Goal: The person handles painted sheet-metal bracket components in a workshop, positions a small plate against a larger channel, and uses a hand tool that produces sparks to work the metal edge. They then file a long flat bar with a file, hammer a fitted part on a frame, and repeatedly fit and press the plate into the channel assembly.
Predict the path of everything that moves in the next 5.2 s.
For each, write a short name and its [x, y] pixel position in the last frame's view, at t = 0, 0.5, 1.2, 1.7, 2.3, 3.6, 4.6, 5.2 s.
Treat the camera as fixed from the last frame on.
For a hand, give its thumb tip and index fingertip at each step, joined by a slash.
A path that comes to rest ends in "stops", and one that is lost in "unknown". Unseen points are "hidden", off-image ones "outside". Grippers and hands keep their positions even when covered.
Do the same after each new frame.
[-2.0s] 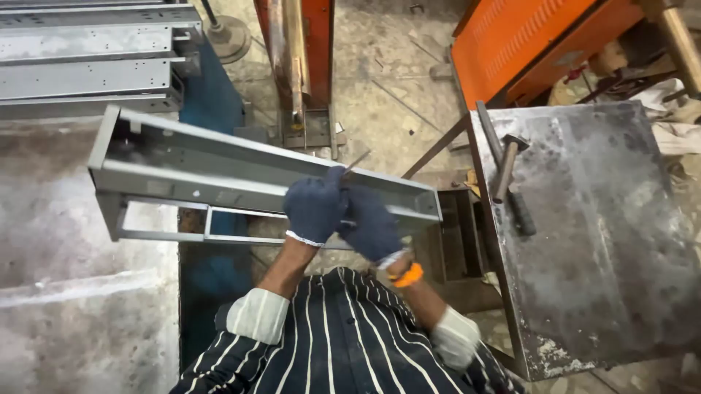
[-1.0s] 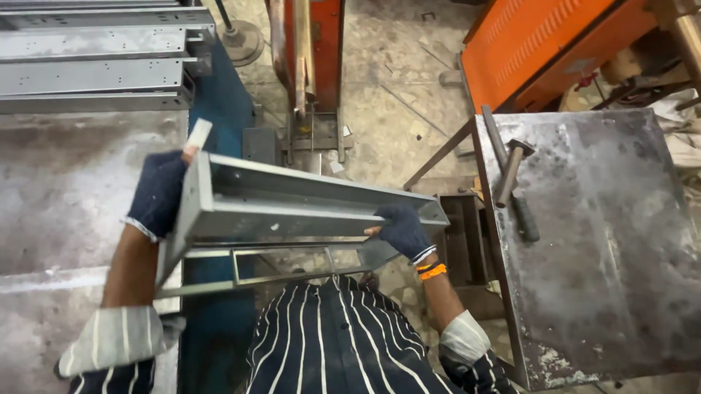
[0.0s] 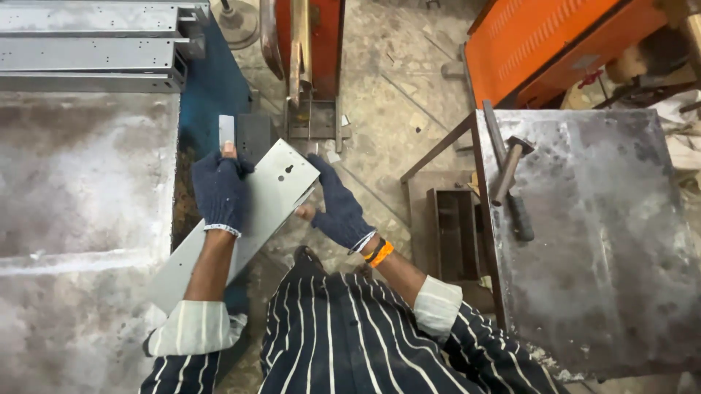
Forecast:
grey sheet-metal channel frame: [254, 213] [238, 177] [247, 138] [248, 136] [229, 145] [245, 146] stops
small flat metal strip: [227, 134] [225, 90] [229, 39] [228, 39] [250, 110] [316, 93] [306, 78] hidden
left hand: [228, 142]/[243, 166] [224, 97]/[242, 129] [231, 52]/[243, 83] [232, 52]/[245, 83] [244, 124]/[247, 115] [231, 85]/[238, 102] [248, 81]/[246, 61] [250, 83]/[243, 65]
right hand: [295, 211]/[315, 156] [276, 168]/[317, 105] [281, 119]/[300, 67] [285, 122]/[302, 65] [252, 123]/[270, 104] [323, 106]/[325, 94] [319, 97]/[307, 67] [303, 56]/[292, 55]

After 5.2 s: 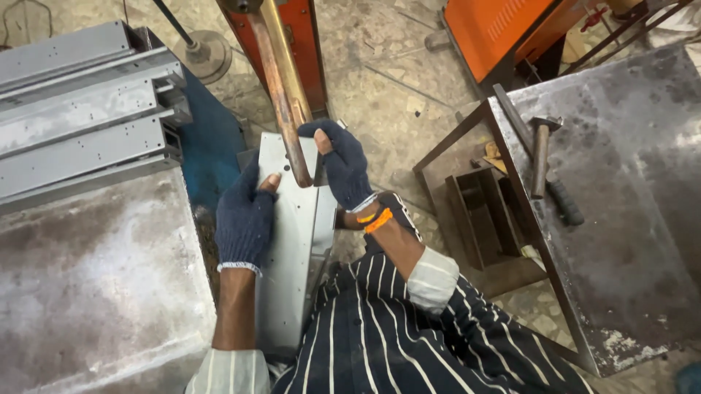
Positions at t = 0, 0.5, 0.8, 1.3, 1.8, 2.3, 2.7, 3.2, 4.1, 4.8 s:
grey sheet-metal channel frame: [291, 241] [288, 238] [288, 240] [286, 240] [283, 242] [290, 250] [291, 251] [287, 249] [283, 240] [263, 239]
left hand: [274, 178]/[258, 158] [273, 175]/[258, 155] [272, 174]/[258, 155] [274, 174]/[265, 153] [270, 180]/[262, 158] [276, 187]/[263, 165] [276, 186]/[262, 166] [277, 185]/[266, 164] [279, 180]/[271, 161] [273, 161]/[256, 144]
right hand: [319, 133]/[305, 131] [311, 198]/[311, 134] [301, 186]/[315, 131] [302, 182]/[315, 135] [300, 185]/[312, 139] [312, 199]/[313, 148] [323, 162]/[315, 151] [331, 166]/[320, 149] [314, 188]/[327, 142] [316, 203]/[330, 157]

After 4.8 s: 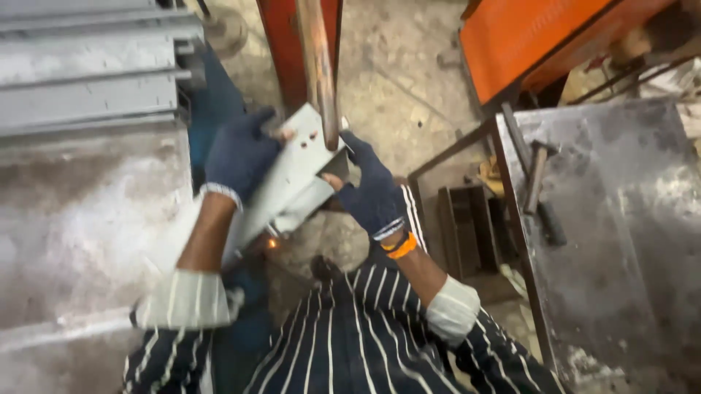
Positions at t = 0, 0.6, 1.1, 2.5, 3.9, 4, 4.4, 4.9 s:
grey sheet-metal channel frame: [265, 202] [251, 193] [268, 198] [388, 240] [408, 219] [410, 219] [408, 219] [415, 215]
small flat metal strip: [344, 125] [350, 126] [355, 127] [408, 171] [411, 143] [411, 144] [409, 145] [406, 139]
wooden-handled hammer: [537, 177] [537, 177] [537, 177] [562, 163] [554, 211] [550, 213] [524, 222] [489, 220]
left hand: [288, 127]/[273, 108] [286, 128]/[276, 130] [284, 115]/[270, 141] [402, 176]/[390, 186] [409, 148]/[398, 160] [410, 150]/[400, 162] [406, 150]/[401, 155] [402, 145]/[396, 160]
right hand: [324, 176]/[346, 132] [316, 211]/[341, 150] [361, 190]/[356, 137] [525, 172]/[546, 164] [527, 216]/[550, 187] [522, 215]/[539, 188] [508, 231]/[520, 202] [478, 207]/[469, 212]

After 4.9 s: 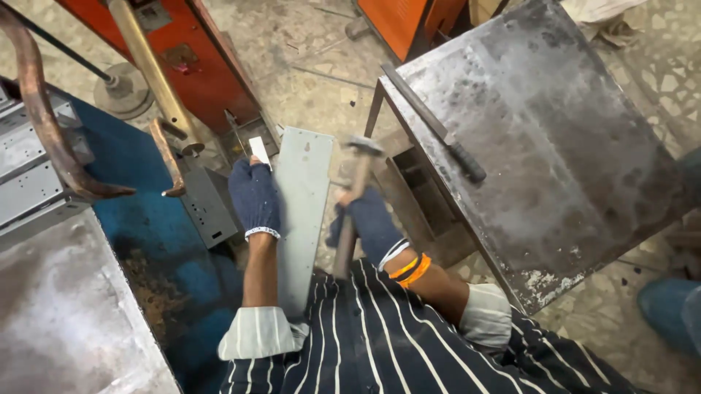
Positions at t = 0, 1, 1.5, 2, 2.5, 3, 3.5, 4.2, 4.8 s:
grey sheet-metal channel frame: [299, 219] [305, 230] [300, 246] [330, 229] [486, 323] [670, 216] [695, 115] outside outside
small flat metal strip: [259, 151] [280, 158] [317, 168] [347, 169] [382, 164] [426, 147] [477, 136] [502, 130] [505, 148]
wooden-handled hammer: [354, 202] [426, 105] stops
left hand: [254, 158]/[260, 173] [270, 167]/[273, 182] [303, 173]/[300, 183] [332, 171]/[326, 176] [369, 168]/[377, 178] [419, 149]/[421, 146] [471, 139]/[480, 132] [492, 133]/[503, 127] [497, 149]/[508, 144]
right hand: [347, 191]/[345, 199] [410, 134]/[424, 112] [355, 217]/[348, 194] [373, 257]/[388, 250] [478, 287]/[509, 271] [617, 140]/[652, 108] [616, 74]/[650, 56] [623, 65]/[662, 36] [689, 107]/outside

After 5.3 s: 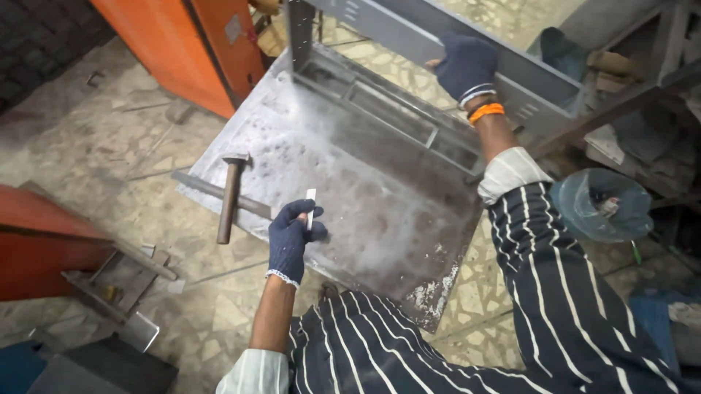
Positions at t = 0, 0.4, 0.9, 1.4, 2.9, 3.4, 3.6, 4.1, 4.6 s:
grey sheet-metal channel frame: [422, 71] [165, 288] stops
small flat metal strip: [310, 208] [273, 223] hidden hidden hidden hidden hidden hidden hidden
wooden-handled hammer: [230, 198] [230, 198] [243, 193] [289, 175] stops
long flat file with black handle: [250, 206] [250, 206] [259, 208] [260, 217] outside outside outside outside outside
left hand: [303, 216]/[310, 205] [269, 226]/[266, 215] [234, 223]/[244, 236] [296, 221]/[290, 205] outside outside outside outside outside
right hand: [427, 62]/[443, 45] [319, 170]/[321, 144] [312, 236]/[306, 213] [306, 242]/[296, 231] [62, 360]/[70, 349] [69, 307]/[74, 298] outside [28, 340]/[35, 336] [53, 347]/[47, 338]

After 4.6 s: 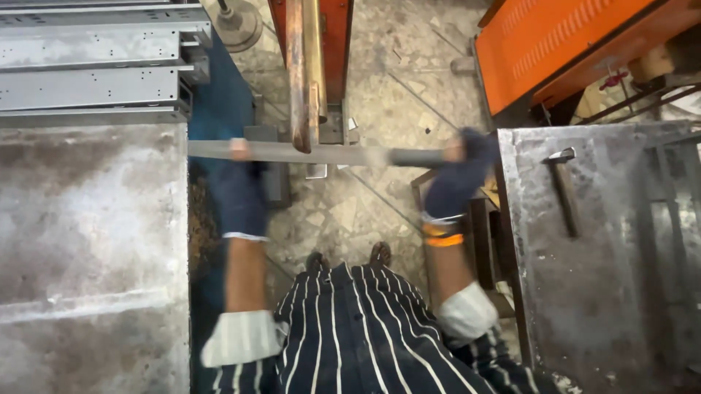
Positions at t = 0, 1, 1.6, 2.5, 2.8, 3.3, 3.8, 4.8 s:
long flat file with black handle: [329, 154] [300, 164] [273, 169] [363, 148] [319, 144] [278, 145] [281, 158] [363, 147]
left hand: [235, 143]/[242, 150] [214, 157]/[225, 167] [179, 161]/[189, 178] [259, 147]/[270, 174] [214, 147]/[227, 170] [182, 149]/[194, 168] [181, 159]/[191, 180] [258, 168]/[247, 159]
right hand: [457, 143]/[465, 135] [429, 150]/[437, 140] [393, 155]/[391, 145] [522, 118]/[535, 104] [464, 101]/[472, 88] [423, 103]/[427, 91] [443, 124]/[453, 114] [548, 93]/[575, 85]

